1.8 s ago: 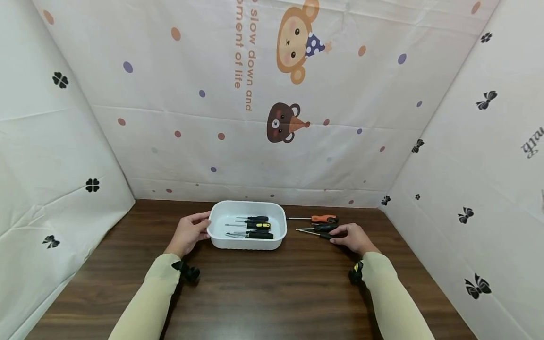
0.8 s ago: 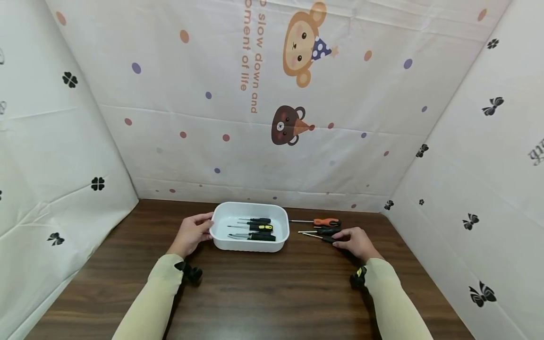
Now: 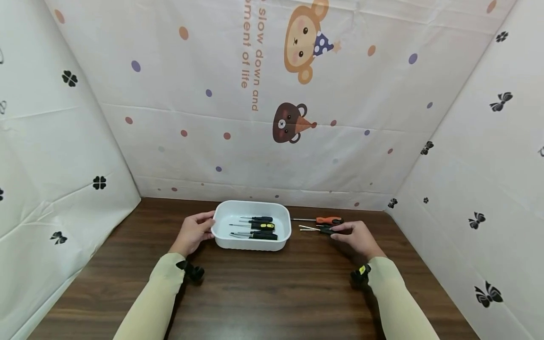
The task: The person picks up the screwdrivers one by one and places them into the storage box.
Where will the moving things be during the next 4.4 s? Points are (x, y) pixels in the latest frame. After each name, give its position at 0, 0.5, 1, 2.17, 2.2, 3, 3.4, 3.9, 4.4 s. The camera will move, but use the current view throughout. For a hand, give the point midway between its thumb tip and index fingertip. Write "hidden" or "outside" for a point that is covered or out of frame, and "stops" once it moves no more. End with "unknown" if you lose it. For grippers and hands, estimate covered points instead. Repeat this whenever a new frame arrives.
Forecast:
slim black screwdriver: (324, 230) (314, 221) (299, 219) (268, 219) (267, 219) (258, 224) (255, 228) stops
right hand: (334, 235) (325, 225) (311, 222) (282, 222) (282, 222) (270, 224) (267, 226) (267, 229) (265, 233)

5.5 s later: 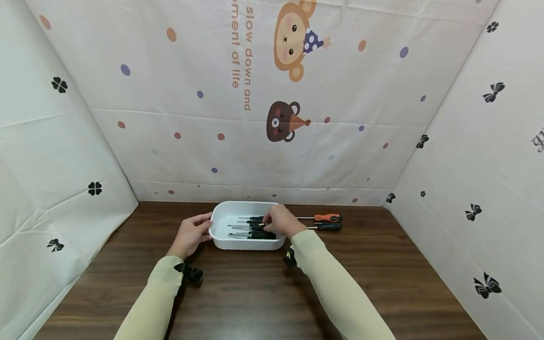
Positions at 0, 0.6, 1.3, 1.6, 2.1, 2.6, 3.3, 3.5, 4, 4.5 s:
right hand: (265, 228) (268, 221) (288, 215) (298, 216) (316, 218) (328, 221) (330, 227) (330, 228) (330, 230) (330, 233)

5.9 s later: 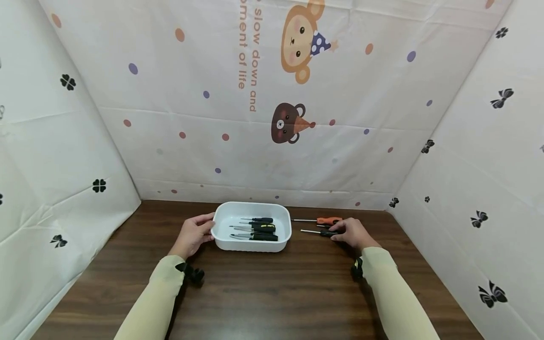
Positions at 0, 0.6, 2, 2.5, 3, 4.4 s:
thick black-and-green screwdriver: (326, 233) (325, 233) (304, 211) (298, 206) (289, 205) (264, 211)
right hand: (333, 237) (332, 237) (311, 215) (306, 211) (298, 208) (271, 213)

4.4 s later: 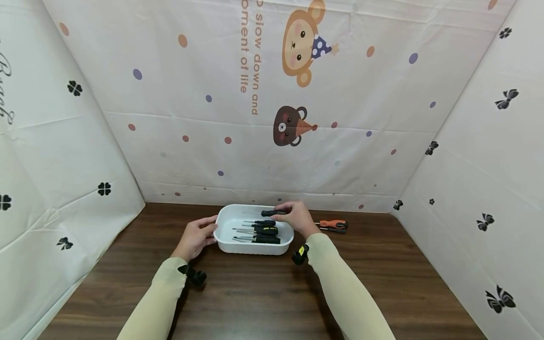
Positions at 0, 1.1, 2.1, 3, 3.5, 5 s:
thick black-and-green screwdriver: (266, 213) (259, 221) stops
right hand: (273, 216) (266, 222) (266, 225) (267, 220) (272, 214) (320, 213)

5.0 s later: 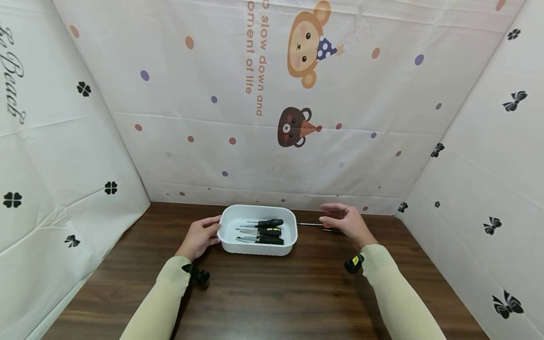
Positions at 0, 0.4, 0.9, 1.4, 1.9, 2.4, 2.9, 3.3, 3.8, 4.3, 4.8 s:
small black screwdriver: (335, 230) (335, 230) (335, 230) (335, 231) (336, 231) (336, 231) (335, 233) (335, 233) (334, 230) (330, 225) (322, 220)
right hand: (324, 215) (333, 218) (340, 223) (341, 230) (342, 231) (342, 233) (342, 238) (343, 239) (342, 235) (338, 228) (331, 223)

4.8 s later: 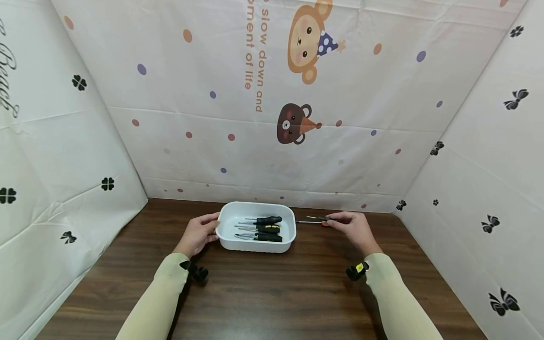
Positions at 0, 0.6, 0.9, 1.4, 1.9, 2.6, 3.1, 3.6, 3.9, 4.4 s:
small black screwdriver: (321, 218) (309, 219) (301, 219) (285, 222) (274, 224) (265, 228) stops
right hand: (330, 221) (319, 220) (311, 221) (294, 225) (281, 227) (273, 230) (271, 232) stops

